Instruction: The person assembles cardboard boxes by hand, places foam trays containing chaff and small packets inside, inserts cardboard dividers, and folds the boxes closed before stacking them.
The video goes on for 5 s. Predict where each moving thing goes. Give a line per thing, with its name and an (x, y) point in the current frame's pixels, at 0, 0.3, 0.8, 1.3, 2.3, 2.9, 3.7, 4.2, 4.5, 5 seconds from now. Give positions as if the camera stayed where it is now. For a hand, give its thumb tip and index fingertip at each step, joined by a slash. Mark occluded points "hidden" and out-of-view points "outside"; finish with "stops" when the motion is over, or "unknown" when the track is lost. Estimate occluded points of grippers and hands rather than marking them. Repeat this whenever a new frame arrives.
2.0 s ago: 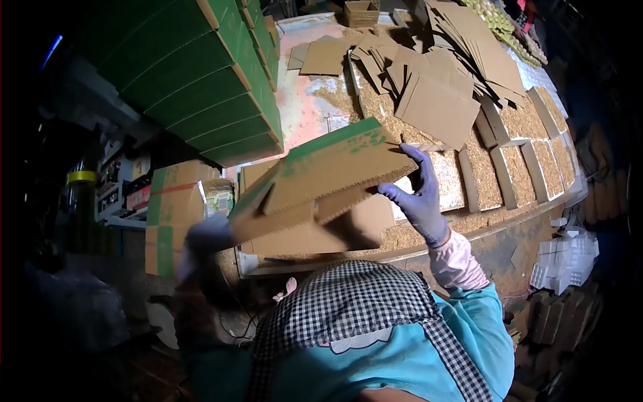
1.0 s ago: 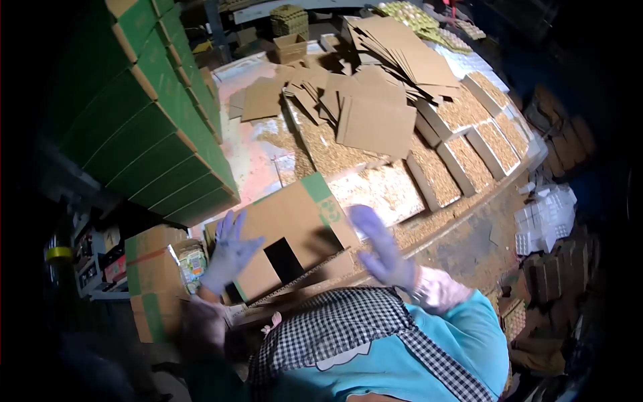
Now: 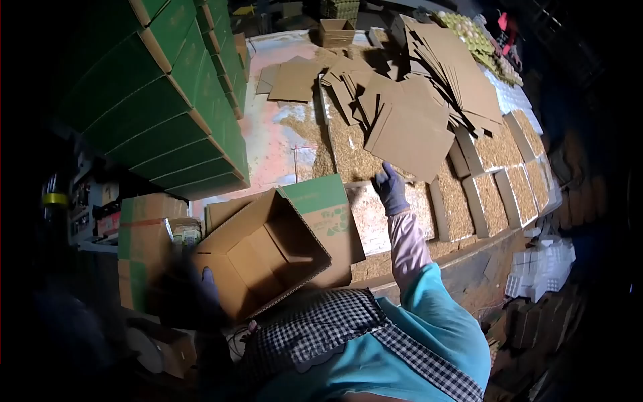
green and brown cardboard box: (261, 256) (265, 251) (262, 254) (266, 275) (283, 249) (293, 244) (281, 254) (285, 242) (288, 208) hidden
foam tray of chaff: (352, 146) (355, 147) (347, 147) (285, 239) (285, 246) (285, 246) hidden hidden hidden hidden
stack of green boxes: (156, 111) (156, 111) (156, 111) (156, 111) (156, 111) (156, 111) (156, 111) (156, 111) (156, 111) (123, 82)
cardboard divider sheet: (410, 141) (410, 141) (410, 141) (410, 141) (410, 141) (394, 191) (276, 260) (279, 250) (278, 225) hidden
left hand: (202, 264)/(187, 248) (205, 274)/(187, 258) (210, 265)/(191, 247) (222, 226)/(215, 209) (178, 250)/(179, 251) (272, 267)/(267, 247) (274, 289)/(272, 265) (269, 265)/(245, 246) (240, 243)/(224, 208) unknown
right hand: (380, 164)/(374, 162) (359, 164)/(360, 179) (386, 162)/(372, 158) (325, 228)/(330, 189) (354, 212)/(357, 191) (413, 198)/(423, 167) (315, 276)/(309, 266) (327, 235)/(336, 198) (331, 206)/(332, 175) unknown

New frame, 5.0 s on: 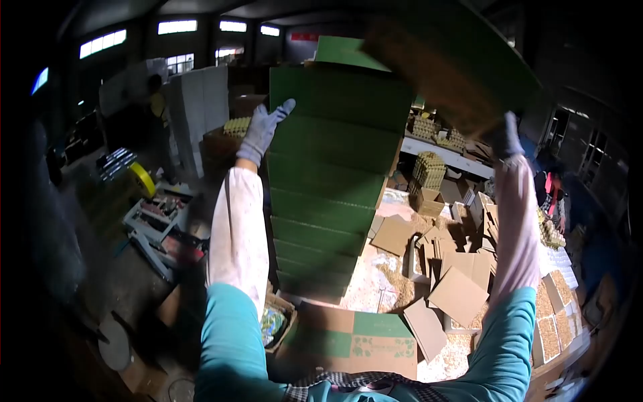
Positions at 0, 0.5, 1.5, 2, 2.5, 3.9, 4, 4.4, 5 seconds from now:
green and brown cardboard box: (452, 65) (337, 84) hidden hidden hidden hidden hidden (386, 87) (386, 87)
green and brown cardboard box: (347, 342) (347, 342) (347, 342) (347, 342) (350, 348) (463, 336) (461, 341) (447, 352) (448, 356)
stack of green boxes: (327, 181) (310, 188) (312, 193) (324, 186) stops
left hand: (293, 103)/(291, 100) (265, 104)/(271, 96) (276, 96)/(269, 85) (301, 269)/(294, 256) (284, 363)/(277, 355) (376, 361)/(378, 352) (397, 341)/(387, 345) (431, 379)/(445, 355) (446, 353)/(447, 341)
right hand: (504, 98)/(482, 97) (420, 113)/(405, 107) (349, 261)/(330, 257) (367, 282)/(361, 281) (402, 368)/(402, 364) (503, 357)/(517, 327) (511, 356)/(520, 325) (468, 337)/(492, 315) (474, 348)/(483, 334)

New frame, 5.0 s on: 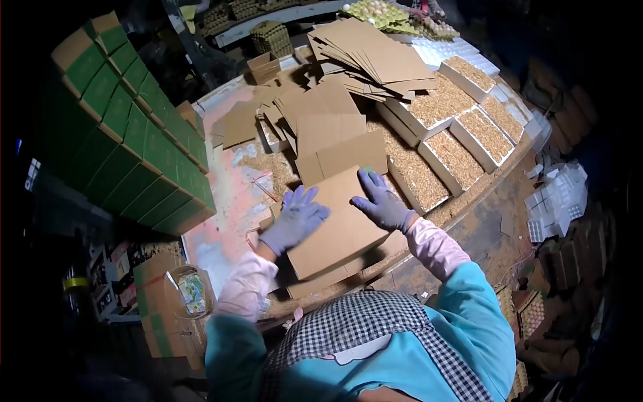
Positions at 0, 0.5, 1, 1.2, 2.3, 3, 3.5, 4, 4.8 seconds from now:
green and brown cardboard box: (337, 221) (327, 202) (315, 230) (322, 233) (335, 224) (329, 224) stops
foam tray of chaff: (482, 138) (482, 138) (482, 138) (482, 137) (336, 222) (328, 231) (328, 231) hidden hidden
small carton of colorful packets: (191, 291) (191, 291) (191, 291) (191, 291) (191, 291) (191, 291) (191, 291) (227, 301) (222, 306)
cardboard divider sheet: (330, 133) (330, 133) (330, 133) (330, 133) (330, 133) (330, 133) (359, 108) (325, 227) (323, 228)
left hand: (324, 222)/(320, 205) (279, 252)/(275, 239) (280, 239)/(260, 220) (282, 237)/(265, 218) (288, 227)/(276, 212) (311, 256)/(301, 248) (250, 249)/(240, 246) (248, 301)/(246, 305) (225, 276)/(225, 274)
right hand: (357, 199)/(363, 173) (285, 250)/(289, 225) (508, 148)/(508, 157) (502, 147)/(495, 148) (365, 205)/(371, 186) (375, 146)/(373, 131) (405, 130)/(395, 122) (368, 232)/(365, 229) (337, 229)/(328, 215)

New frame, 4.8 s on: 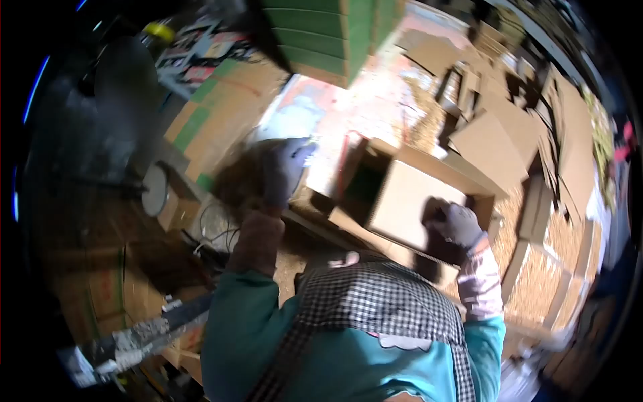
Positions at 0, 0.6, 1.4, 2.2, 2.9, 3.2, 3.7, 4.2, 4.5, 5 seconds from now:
green and brown cardboard box: (427, 209) (428, 208) (310, 89) stops
green and brown cardboard box: (362, 186) (362, 186) (362, 186) (412, 216) (463, 225) (456, 238) (464, 222) (430, 221) (442, 226) (428, 212)
foam tray of chaff: (530, 281) (530, 281) (530, 281) (530, 281) (530, 281) (530, 281) (530, 281) (530, 281) (525, 281) (493, 245)
small carton of colorful packets: (266, 171) (266, 171) (293, 161) (303, 155) stops
cardboard divider sheet: (417, 206) (425, 196) (299, 88) stops
small colorful packet: hidden (426, 211) (306, 92) (298, 99) stops
left hand: (312, 151)/(313, 149) (401, 206)/(389, 183) (312, 194)/(319, 186) (360, 237)/(363, 200) (418, 235)/(450, 205) (421, 229)/(440, 209) (392, 179)/(396, 152) (370, 182)/(376, 148) (388, 186)/(395, 152) (406, 163)/(405, 145)
right hand: (431, 225)/(437, 207) (449, 232)/(465, 208) (338, 94)/(339, 94) (445, 263)/(464, 244) (475, 207)/(517, 189) (507, 269)/(524, 259) (478, 246)/(474, 220) (532, 277)/(541, 287) (527, 305)/(522, 296) (533, 281)/(528, 260)

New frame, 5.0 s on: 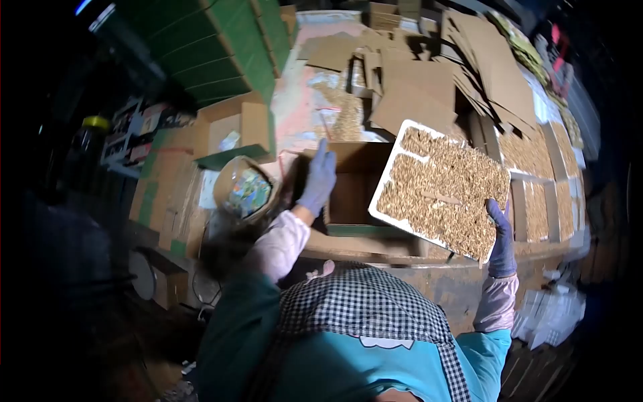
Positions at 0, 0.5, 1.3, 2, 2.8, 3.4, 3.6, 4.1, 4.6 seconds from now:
green and brown cardboard box: (233, 131) (233, 131) (233, 131) (233, 131) (233, 131) (225, 130) (227, 137) (234, 154) (234, 154)
green and brown cardboard box: (367, 191) (356, 200) (374, 200) (374, 200) (377, 196) (324, 113) (252, 121) (225, 120) (225, 120)
green and brown cardboard box: (352, 244) (352, 244) (352, 244) (352, 244) (352, 244) (352, 244) (352, 244) (352, 244) (363, 198)
foam tray of chaff: (442, 191) (384, 195) (375, 203) hidden hidden hidden hidden hidden hidden
cardboard divider sheet: (412, 113) (412, 113) (412, 113) (378, 197) (376, 199) (308, 113) (232, 117) (214, 118) (214, 118)
left hand: (329, 157)/(323, 143) (306, 167)/(310, 162) (241, 175)/(241, 175) (366, 217)/(370, 190) (354, 201)/(335, 181) (192, 134)/(193, 130) (198, 151)/(206, 148) (195, 154)/(191, 147) (316, 241)/(307, 205)
right hand: (496, 201)/(483, 186) (415, 190)/(417, 170) (440, 174)/(437, 155) (435, 215)/(436, 215) (399, 214)/(405, 185) (354, 139)/(357, 125) (275, 114)/(291, 95) (264, 117)/(278, 102) (398, 254)/(430, 227)

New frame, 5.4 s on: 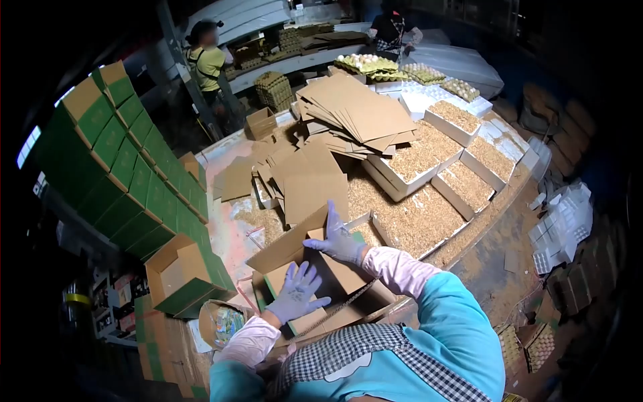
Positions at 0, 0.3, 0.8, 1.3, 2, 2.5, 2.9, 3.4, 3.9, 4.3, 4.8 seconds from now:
green and brown cardboard box: (309, 273) (321, 277) (304, 276) (309, 279) (302, 276) (315, 281) (305, 290) (316, 270) stops
foam tray of chaff: (410, 226) (410, 226) (410, 226) (410, 226) (419, 231) (334, 255) (312, 273) (319, 274) (319, 274) (319, 274) hidden
cardboard divider sheet: (315, 198) (315, 198) (315, 198) (315, 198) (315, 198) (315, 198) (315, 198) (315, 198) (302, 201) (288, 204) (298, 272)
small colorful packet: hidden hidden hidden hidden hidden hidden hidden hidden (304, 274) (287, 271) hidden
left hand: (323, 304)/(315, 268) (306, 278)/(297, 249) (284, 286)/(269, 259) (260, 294)/(243, 277) (261, 290)/(243, 273) (267, 260)/(259, 249) (254, 274)/(245, 265) (223, 322)/(226, 325) (306, 288)/(305, 286) (245, 277)/(233, 266) (277, 288)/(267, 269)
right hand: (311, 236)/(337, 200) (357, 231)/(369, 208) (356, 259)/(353, 252) (284, 332)/(280, 320) (446, 239)/(437, 238) (363, 229)/(369, 217) (327, 251)/(329, 242) (308, 228)/(312, 221) (323, 203)/(327, 169) (333, 203)/(323, 196) (341, 245)/(333, 228)

